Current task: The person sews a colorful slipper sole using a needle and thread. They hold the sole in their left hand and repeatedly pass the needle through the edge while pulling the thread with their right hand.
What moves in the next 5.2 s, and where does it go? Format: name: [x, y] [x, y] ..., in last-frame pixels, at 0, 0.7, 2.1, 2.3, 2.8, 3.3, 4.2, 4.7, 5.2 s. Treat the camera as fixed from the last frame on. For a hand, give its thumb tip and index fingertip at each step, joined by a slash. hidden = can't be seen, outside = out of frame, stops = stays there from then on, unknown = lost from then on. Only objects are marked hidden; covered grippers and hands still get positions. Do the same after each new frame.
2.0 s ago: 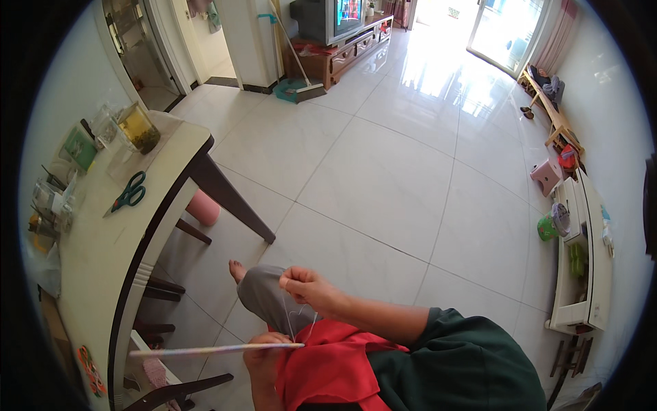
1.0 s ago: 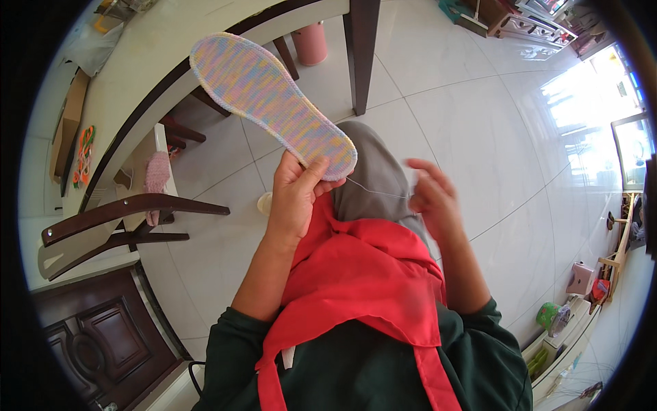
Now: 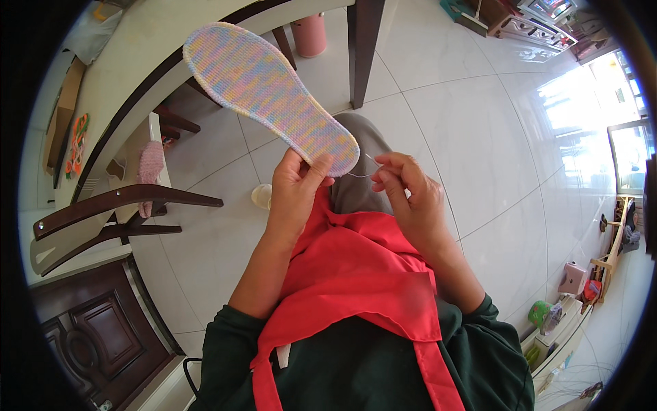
colorful knitted slipper sole: [269, 95] [274, 98] [272, 93] [271, 95] [272, 99] [272, 103] [251, 107] [261, 116] [259, 113]
sewing needle with thread: [373, 160] [362, 163] [358, 173] [358, 175] [358, 175] [358, 177] [352, 173] [359, 177] [364, 174]
left hand: [327, 153]/[327, 145] [333, 158]/[331, 149] [338, 161]/[334, 149] [338, 159]/[334, 148] [336, 160]/[332, 151] [335, 160]/[332, 152] [337, 163]/[331, 155] [333, 162]/[329, 148] [331, 164]/[328, 150]
right hand: [386, 174]/[384, 167] [370, 179]/[369, 163] [366, 175]/[369, 167] [367, 175]/[371, 168] [367, 177]/[373, 170] [367, 180]/[375, 173] [356, 179]/[364, 175] [368, 175]/[371, 172] [372, 172]/[380, 170]

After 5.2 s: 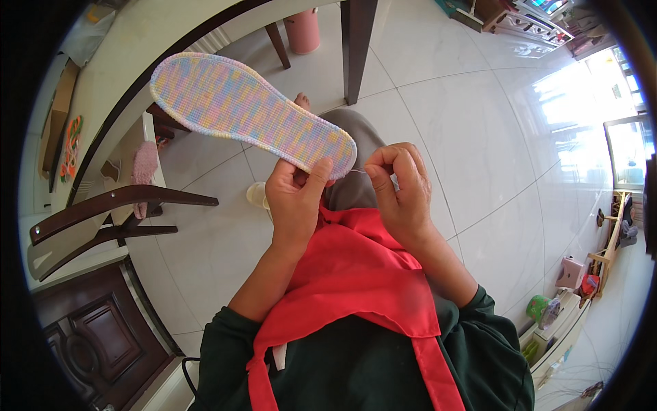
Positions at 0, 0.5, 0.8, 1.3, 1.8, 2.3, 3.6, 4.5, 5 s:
colorful knitted slipper sole: [251, 111] [250, 110] [251, 111] [251, 110] [243, 104] [406, 251] [331, 247] [311, 250] [260, 226]
sewing needle with thread: [358, 171] [355, 172] [355, 172] [355, 172] [347, 171] [353, 160] hidden [350, 189] [337, 193]
left hand: [325, 160]/[322, 147] [323, 161]/[321, 149] [324, 161]/[322, 147] [325, 162]/[322, 148] [325, 162]/[321, 151] [345, 193]/[352, 184] [344, 201]/[339, 188] [344, 223]/[345, 202] [330, 215]/[329, 206]
right hand: [366, 168]/[374, 166] [361, 170]/[371, 168] [361, 170]/[371, 168] [361, 171]/[369, 169] [358, 171]/[360, 169] [357, 198]/[360, 180] [341, 182]/[353, 181] [352, 193]/[353, 190] [340, 197]/[336, 196]

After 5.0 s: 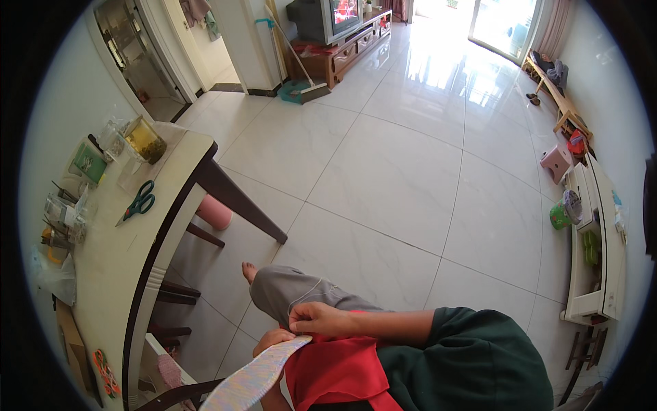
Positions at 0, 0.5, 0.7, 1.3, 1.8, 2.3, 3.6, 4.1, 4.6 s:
colorful knitted slipper sole: [255, 376] [229, 338] [216, 291] [205, 302] [208, 300] [218, 302] [209, 300] [211, 288] [203, 299]
sewing needle with thread: [292, 328] [298, 286] [333, 256] [412, 212] [408, 236] [289, 307] [283, 315] [280, 316] [277, 314]
left hand: [291, 346]/[290, 340] [284, 344]/[287, 344] [260, 309]/[262, 299] [247, 315]/[248, 301] [250, 313]/[251, 303] [260, 315]/[262, 307] stops
right hand: [294, 329]/[294, 329] [299, 278]/[300, 278] [337, 239]/[334, 241] [421, 205]/[424, 207] [409, 214]/[407, 215] [290, 305]/[305, 317] [291, 310]/[287, 307] [295, 316]/[286, 313] [283, 312]/[281, 310]

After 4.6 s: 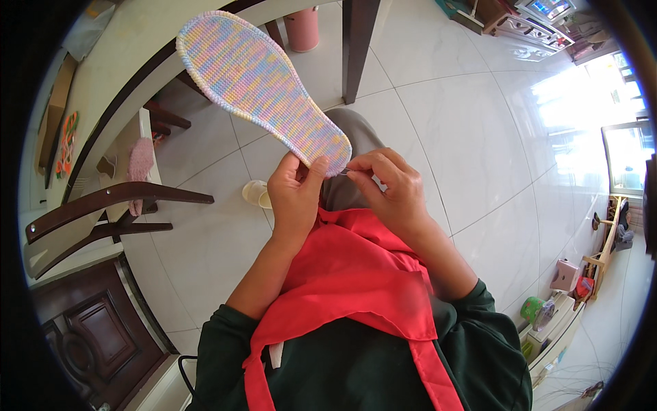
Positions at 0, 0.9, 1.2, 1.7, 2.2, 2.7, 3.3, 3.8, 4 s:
colorful knitted slipper sole: [264, 90] [255, 98] [252, 101] [249, 108] [270, 148] [282, 222] [277, 231] [267, 90] [242, 102]
sewing needle with thread: [345, 171] [351, 171] [350, 172] [330, 166] [327, 168] [357, 159] [344, 183] [472, 174] [491, 189]
right hand: [354, 174]/[355, 169] [360, 170]/[366, 167] [360, 172]/[365, 168] [337, 178]/[337, 172] [333, 172]/[339, 171] [356, 164]/[352, 158] [351, 175]/[348, 177] [482, 165]/[489, 173] [498, 190]/[502, 195]

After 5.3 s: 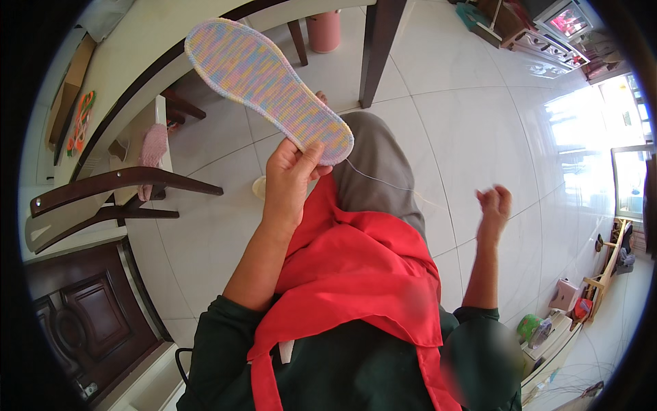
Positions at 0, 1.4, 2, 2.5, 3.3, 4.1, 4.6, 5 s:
colorful knitted slipper sole: [269, 88] [283, 86] [274, 86] [279, 86] [240, 214] [276, 102] [285, 110] [350, 128]
sewing needle with thread: [477, 195] [354, 175] [356, 170] [349, 175] [370, 186] [495, 207] [493, 212] [496, 240]
left hand: [317, 140]/[323, 133] [334, 155]/[335, 146] [331, 151]/[333, 145] [333, 155]/[336, 147] [348, 202]/[352, 194] [332, 154]/[337, 143] [331, 148]/[338, 145] [365, 183]/[352, 175]
right hand: [493, 192]/[493, 187] [372, 182]/[368, 173] [366, 177]/[372, 172] [358, 179]/[362, 168] [378, 164]/[376, 171] [504, 214]/[506, 216] [508, 217]/[506, 219] [511, 237]/[509, 239]

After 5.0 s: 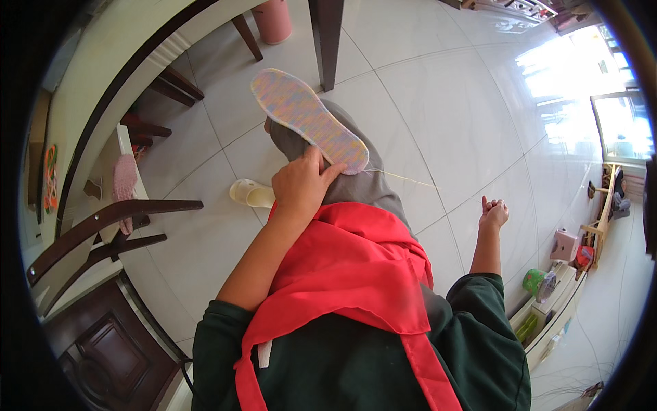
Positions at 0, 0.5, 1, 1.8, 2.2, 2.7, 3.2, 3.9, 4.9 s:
colorful knitted slipper sole: [308, 119] [305, 115] [309, 115] [308, 116] [306, 117] [270, 117] [244, 119] [257, 131] [274, 138]
sewing needle with thread: [485, 204] [476, 218] [474, 216] [502, 233] [364, 149] [346, 156] [333, 171] [336, 177] [315, 185]
left hand: [334, 174]/[319, 167] [354, 169]/[352, 162] [331, 142]/[341, 144] [340, 152]/[350, 146] [338, 153]/[349, 146] [326, 167]/[333, 159] [304, 163]/[311, 152] [301, 167]/[311, 157] [278, 167]/[287, 168]
right hand: [500, 200]/[498, 201] [492, 212]/[490, 214] [489, 210]/[487, 211] [514, 229]/[515, 228] [371, 148]/[369, 157] [349, 152]/[345, 162] [341, 170]/[348, 192] [341, 179]/[349, 198] [324, 194]/[327, 190]

